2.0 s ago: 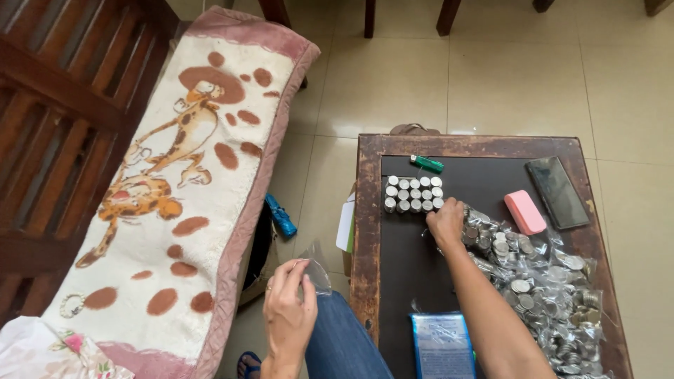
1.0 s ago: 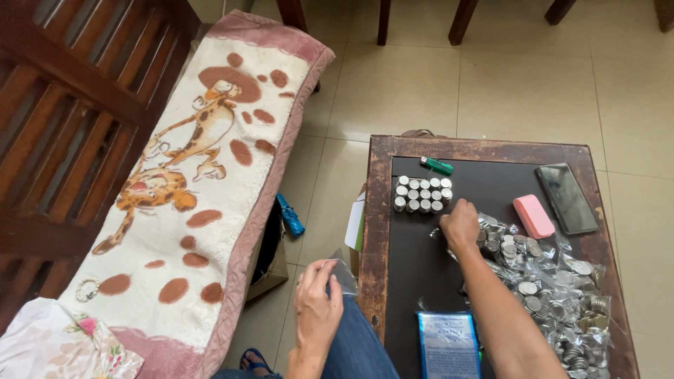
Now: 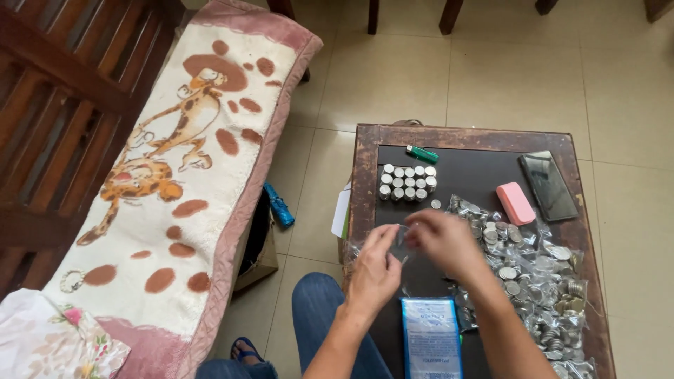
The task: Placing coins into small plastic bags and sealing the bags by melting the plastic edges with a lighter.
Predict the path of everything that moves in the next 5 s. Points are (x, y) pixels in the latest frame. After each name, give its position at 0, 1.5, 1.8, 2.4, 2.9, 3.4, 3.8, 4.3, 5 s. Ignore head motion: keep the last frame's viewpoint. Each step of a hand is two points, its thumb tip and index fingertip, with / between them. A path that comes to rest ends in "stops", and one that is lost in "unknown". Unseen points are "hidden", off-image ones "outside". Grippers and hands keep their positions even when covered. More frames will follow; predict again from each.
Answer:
small clear plastic bag: (398, 244) (391, 230) (389, 230) (391, 233) (402, 231) (398, 239) (390, 239) (380, 243) (384, 239)
stack of silver coins: (421, 195) (421, 195) (418, 199) (429, 203) (447, 210) hidden hidden hidden hidden
left hand: (388, 258)/(399, 225) (376, 236)/(383, 211) (374, 236)/(381, 212) (375, 241)/(381, 216) (386, 238)/(395, 210) (377, 245)/(388, 211) (374, 246)/(381, 216) (364, 250)/(369, 221) (369, 246)/(374, 218)
right hand: (415, 232)/(403, 225) (417, 206)/(426, 196) (413, 206)/(425, 195) (412, 206)/(421, 201) (434, 218)/(435, 180) (427, 197)/(418, 191) (407, 203)/(416, 196) (401, 207)/(412, 197) (403, 219)/(403, 214)

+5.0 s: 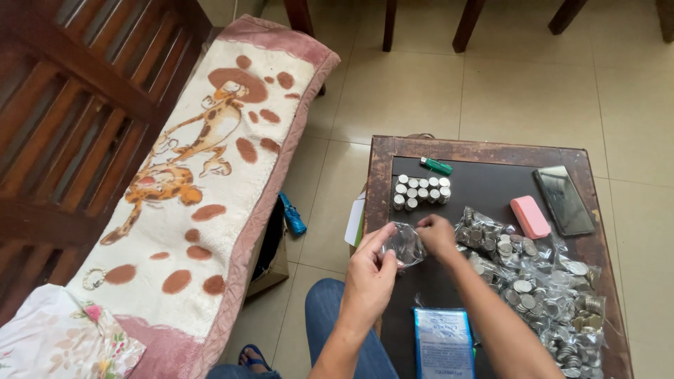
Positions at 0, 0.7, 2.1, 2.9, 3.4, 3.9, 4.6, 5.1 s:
small clear plastic bag: (404, 245) (403, 241) (394, 250) (395, 249) (389, 262) (390, 261) (397, 258) (388, 264)
stack of silver coins: (399, 202) (399, 202) (399, 202) (399, 202) (399, 204) (408, 222) (444, 232) hidden
left hand: (389, 252)/(394, 225) (391, 250)/(399, 219) (384, 259)/(390, 230) (382, 263)/(387, 230) (381, 275)/(386, 245) (381, 272)/(387, 243) (385, 265)/(391, 237) (378, 268)/(383, 235)
right hand: (418, 230)/(418, 225) (424, 216)/(415, 214) (405, 238)/(412, 233) (435, 197)/(426, 195) (392, 206)/(408, 207) (400, 227)/(417, 211) (429, 235)/(432, 215) (402, 265)/(389, 237)

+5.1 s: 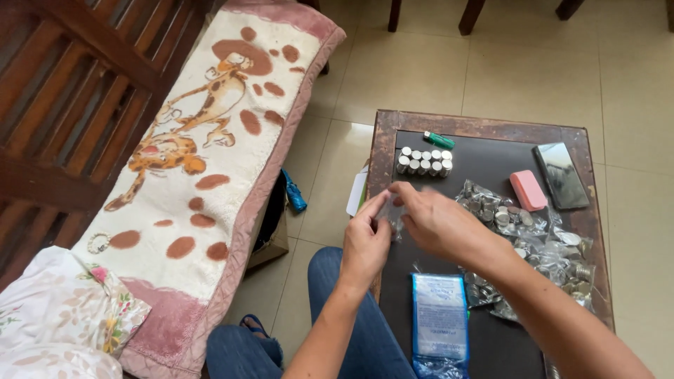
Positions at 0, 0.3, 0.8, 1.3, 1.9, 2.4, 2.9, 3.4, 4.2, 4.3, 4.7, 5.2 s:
small clear plastic bag: (393, 219) (390, 217) (395, 245) (406, 249) (416, 245) (420, 250) (419, 258) (421, 254) (423, 253) (421, 252) (409, 236) (396, 234)
left hand: (384, 222)/(389, 191) (376, 216)/(386, 188) (390, 292)/(388, 203) (403, 264)/(399, 275) (407, 255)/(401, 219) (415, 241)/(415, 236) (401, 245)/(393, 245) (401, 246)/(397, 246) (410, 251)/(410, 251) (410, 249)/(411, 250) (402, 264)/(393, 232) (389, 258)/(392, 257)
right hand: (406, 220)/(395, 194) (406, 223)/(405, 219) (414, 251)/(411, 253) (467, 223)/(456, 201) (425, 248)/(435, 228) (434, 252)/(443, 226) (455, 266)/(444, 255) (456, 246)/(456, 249) (438, 264)/(434, 236) (422, 264)/(419, 245) (426, 255)/(422, 253) (420, 257)/(419, 256)

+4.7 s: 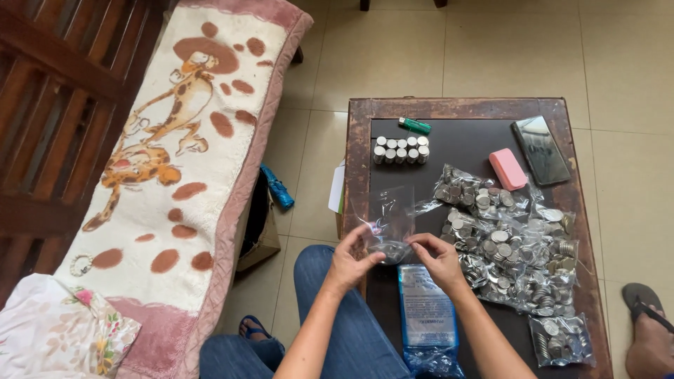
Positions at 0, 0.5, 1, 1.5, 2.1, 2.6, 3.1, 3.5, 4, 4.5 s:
left hand: (385, 257)/(373, 225) (373, 250)/(376, 250) (365, 242)/(371, 245) (377, 252)/(372, 257) (374, 244)/(375, 241) (373, 240)/(375, 238) (371, 226)/(375, 227) (371, 235)/(365, 225) (365, 236)/(373, 232) (374, 244)/(376, 237)
right hand: (410, 244)/(405, 242) (403, 248)/(402, 246) (411, 239)/(407, 237) (403, 241)/(402, 237) (415, 229)/(412, 217) (406, 243)/(405, 224) (402, 242)/(400, 239) (405, 235)/(403, 232) (402, 247)/(403, 242) (400, 248)/(400, 237)

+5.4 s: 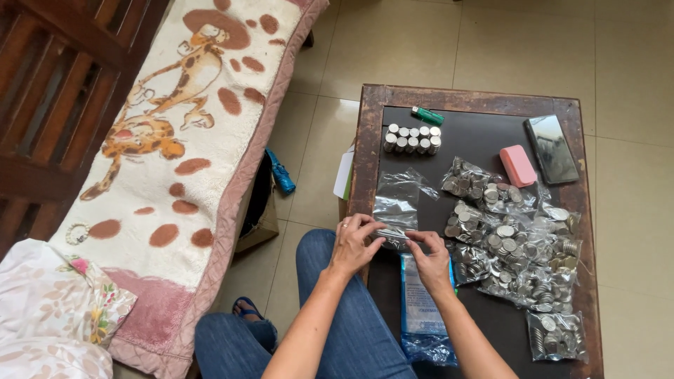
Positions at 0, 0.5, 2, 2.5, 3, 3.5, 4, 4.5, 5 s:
left hand: (383, 240)/(383, 228) (387, 238)/(387, 234) (385, 237)/(385, 237) (385, 238)/(384, 235) (372, 236)/(369, 235) (387, 242)/(387, 240) (373, 231)/(374, 229) (373, 214)/(376, 213) (376, 212)/(376, 214)
right hand: (406, 241)/(406, 232) (405, 242)/(404, 235) (393, 241)/(394, 234) (393, 237)/(392, 238) (394, 237)/(393, 238) (394, 238)/(394, 240) (394, 232)/(394, 234) (394, 220)/(396, 220) (409, 224)/(411, 225)

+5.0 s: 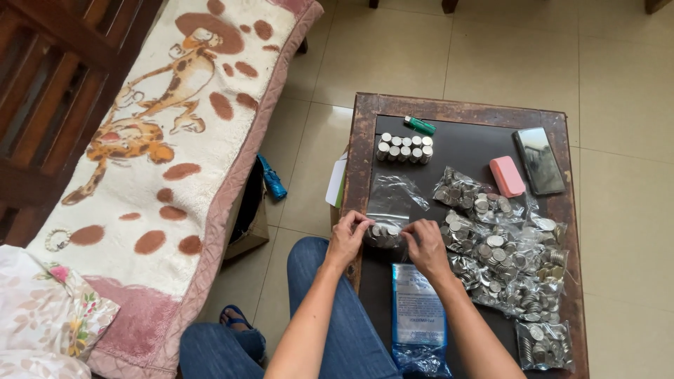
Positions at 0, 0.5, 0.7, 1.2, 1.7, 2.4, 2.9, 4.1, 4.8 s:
blue packet of plastic bags: (419, 317) (419, 317) (419, 317) (419, 317) (419, 317) (419, 317) (419, 317) (419, 317) (394, 310)
left hand: (369, 220)/(369, 223) (370, 225)/(369, 222) (380, 234)/(381, 224) (381, 230)/(378, 225) (374, 226)/(373, 225) (383, 235)/(381, 225) (381, 232)/(378, 224) (369, 223)/(369, 223) (368, 223)/(370, 223)
right hand: (402, 233)/(404, 234) (400, 235)/(403, 236) (400, 236)/(402, 236) (390, 232)/(392, 233) (391, 233)/(393, 234) (388, 238)/(391, 229) (393, 236)/(395, 235) (471, 293)/(467, 292) (421, 298)/(433, 293)

